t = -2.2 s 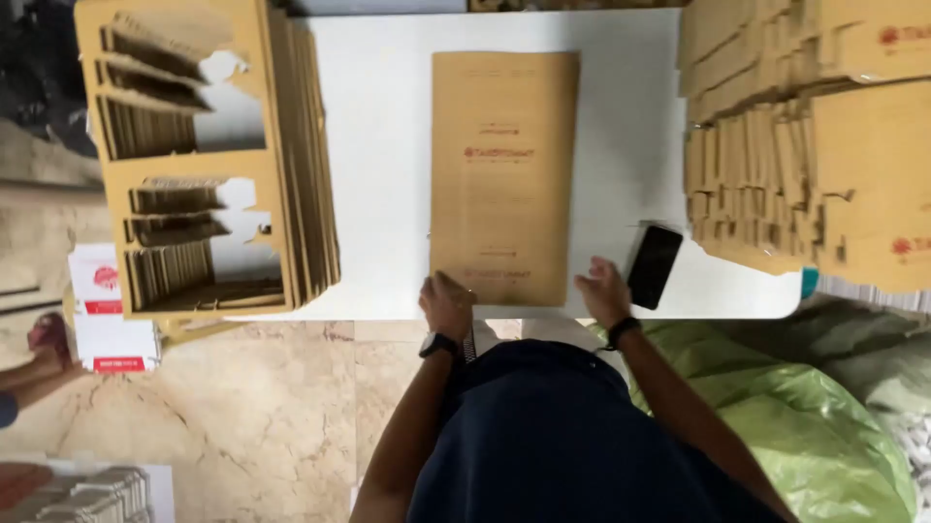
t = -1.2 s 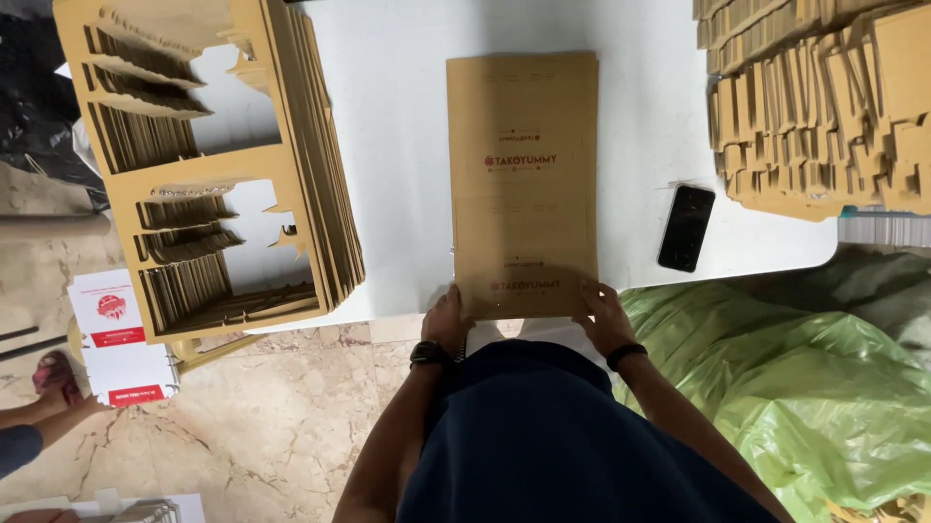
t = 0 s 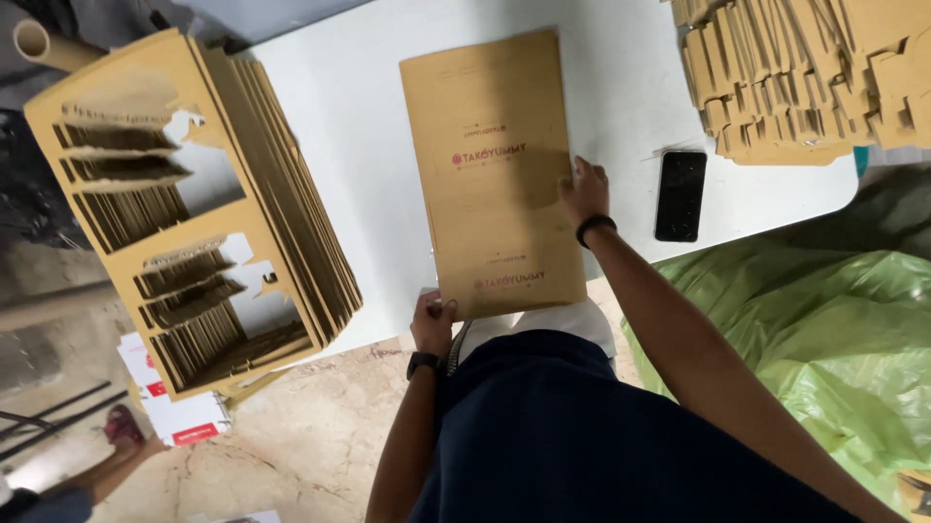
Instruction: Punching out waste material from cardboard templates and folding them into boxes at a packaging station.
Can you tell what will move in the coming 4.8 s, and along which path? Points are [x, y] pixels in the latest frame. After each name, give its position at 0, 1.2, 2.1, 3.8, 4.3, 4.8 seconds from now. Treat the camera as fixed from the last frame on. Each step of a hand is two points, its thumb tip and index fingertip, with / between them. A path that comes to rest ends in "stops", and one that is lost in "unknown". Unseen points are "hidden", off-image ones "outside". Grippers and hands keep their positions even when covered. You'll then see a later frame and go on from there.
right hand: [562, 179]/[575, 160] [535, 164]/[566, 153] [550, 151]/[557, 143] unknown

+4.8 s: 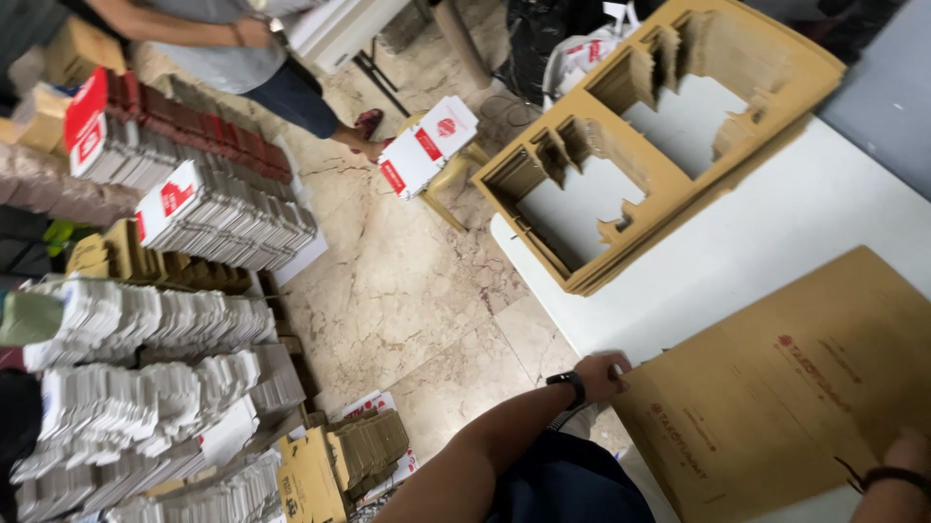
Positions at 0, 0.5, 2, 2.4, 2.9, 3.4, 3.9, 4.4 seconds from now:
stack of brown die-cut cardboard sheets: [793, 395] [800, 393] [794, 405] [796, 407] [795, 410] [811, 410] [806, 390] [795, 413]
right hand: [900, 420]/[888, 436] [908, 424]/outside [838, 465]/[881, 481] [850, 473]/[894, 487] [837, 475]/[879, 494] [862, 472]/[907, 478] [828, 470]/[872, 484] [844, 481]/[889, 497]

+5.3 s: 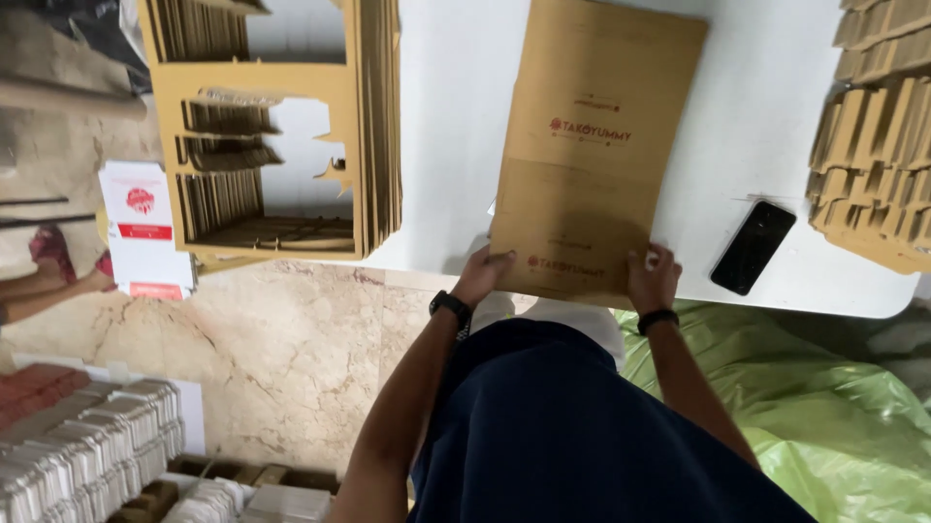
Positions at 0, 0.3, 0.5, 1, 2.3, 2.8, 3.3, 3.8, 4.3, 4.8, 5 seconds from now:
stack of brown die-cut cardboard sheets: [589, 153] [598, 152] [599, 150] [577, 140] [723, 118] [716, 123] [658, 140] [604, 140] [598, 144] [595, 156] [595, 158]
left hand: [523, 253]/[511, 241] [544, 238]/[543, 227] [553, 233]/[551, 222] [536, 213]/[556, 221] [633, 157]/[608, 86] [595, 116]/[656, 75] [514, 110]/[601, 97] [544, 173]/[559, 177] [534, 211]/[515, 206] [520, 260]/[513, 262] [525, 263]/[514, 260]
right hand: [630, 250]/[653, 245] [641, 247]/[651, 250] [662, 242]/[661, 247] [627, 248]/[615, 230] [925, 126]/[916, 139] [911, 136]/[888, 116] [681, 262]/[647, 249] [606, 279]/[587, 268] [584, 272]/[571, 268] [565, 288]/[570, 276] [550, 268]/[573, 287]

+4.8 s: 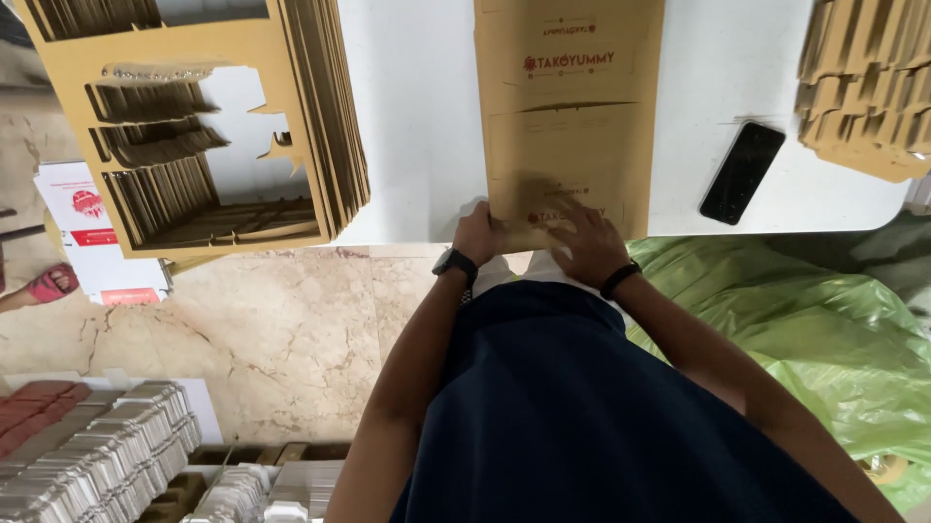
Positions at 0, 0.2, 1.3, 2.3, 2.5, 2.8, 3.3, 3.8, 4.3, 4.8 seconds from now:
stack of brown die-cut cardboard sheets: [567, 94] [567, 97] [565, 103] [565, 91] [563, 89] [564, 92] [560, 100] [548, 102] [552, 102] [561, 88]
left hand: [500, 219]/[493, 221] [505, 222]/[494, 220] [521, 228]/[508, 226] [499, 184]/[497, 205] [501, 179]/[494, 201] [504, 179]/[490, 201] [502, 194]/[500, 212] [509, 190]/[505, 203] [509, 166]/[500, 169] [512, 173]/[509, 177]
right hand: [550, 242]/[553, 229] [532, 224]/[558, 240] [528, 231]/[536, 236] [508, 191]/[532, 199] [512, 198]/[526, 209] [515, 202]/[526, 214] [514, 201]/[527, 212] [512, 212]/[524, 225] [523, 230]/[526, 221] [522, 212]/[531, 209]

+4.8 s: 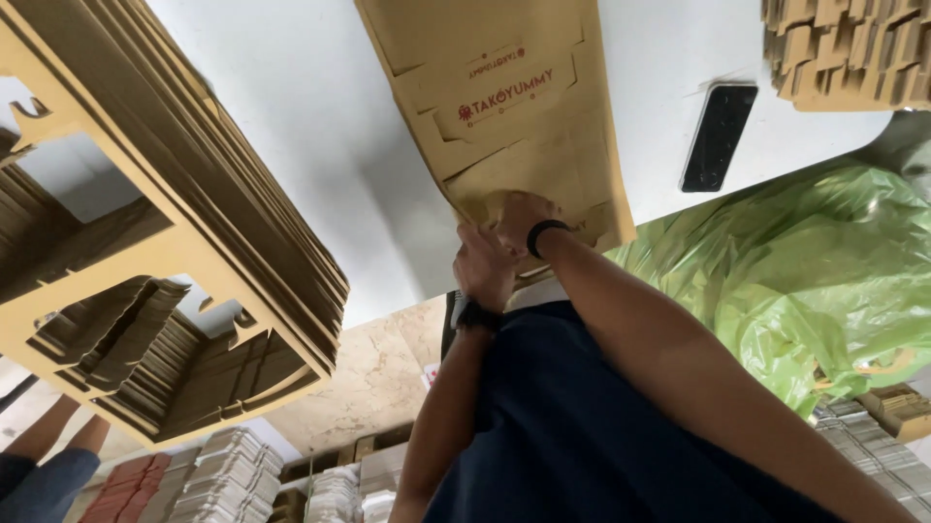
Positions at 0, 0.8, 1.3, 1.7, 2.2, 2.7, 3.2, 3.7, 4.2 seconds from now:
stack of brown die-cut cardboard sheets: [506, 116] [510, 125] [530, 148] [507, 146] [516, 150] [512, 141] [513, 148] [522, 147] [519, 138]
left hand: [485, 237]/[482, 239] [508, 266]/[477, 255] [537, 277]/[471, 258] [609, 185]/[536, 155] [626, 217]/[562, 165] [613, 246]/[590, 173] [586, 241]/[584, 171] [601, 220]/[562, 170] [600, 208]/[556, 167]
right hand: [506, 246]/[513, 240] [622, 218]/[632, 217] [616, 229]/[615, 228] [597, 226]/[602, 229] [615, 222]/[625, 214] [612, 214]/[604, 217] [610, 226]/[613, 223] [607, 212]/[619, 210] [592, 205]/[614, 216]

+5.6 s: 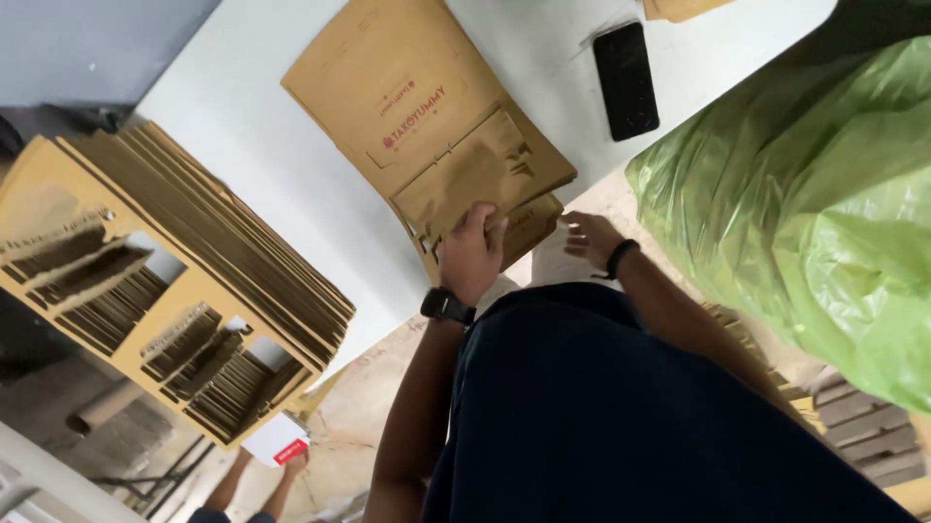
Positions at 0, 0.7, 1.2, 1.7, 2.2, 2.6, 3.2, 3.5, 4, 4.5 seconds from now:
stack of brown die-cut cardboard sheets: [425, 138] [420, 124] [435, 129] [432, 78] [541, 235] [721, 40] [468, 156] [445, 155] [463, 137] [458, 130]
bunch of brown Takoyummy box blanks: [468, 186] [873, 196] outside outside outside outside outside hidden hidden hidden
left hand: [503, 221]/[493, 215] [495, 211]/[490, 205] [512, 235]/[513, 237] [490, 157]/[492, 159] [464, 83]/outside unknown
right hand: [563, 218]/[571, 220] [868, 183]/[929, 122] outside unknown

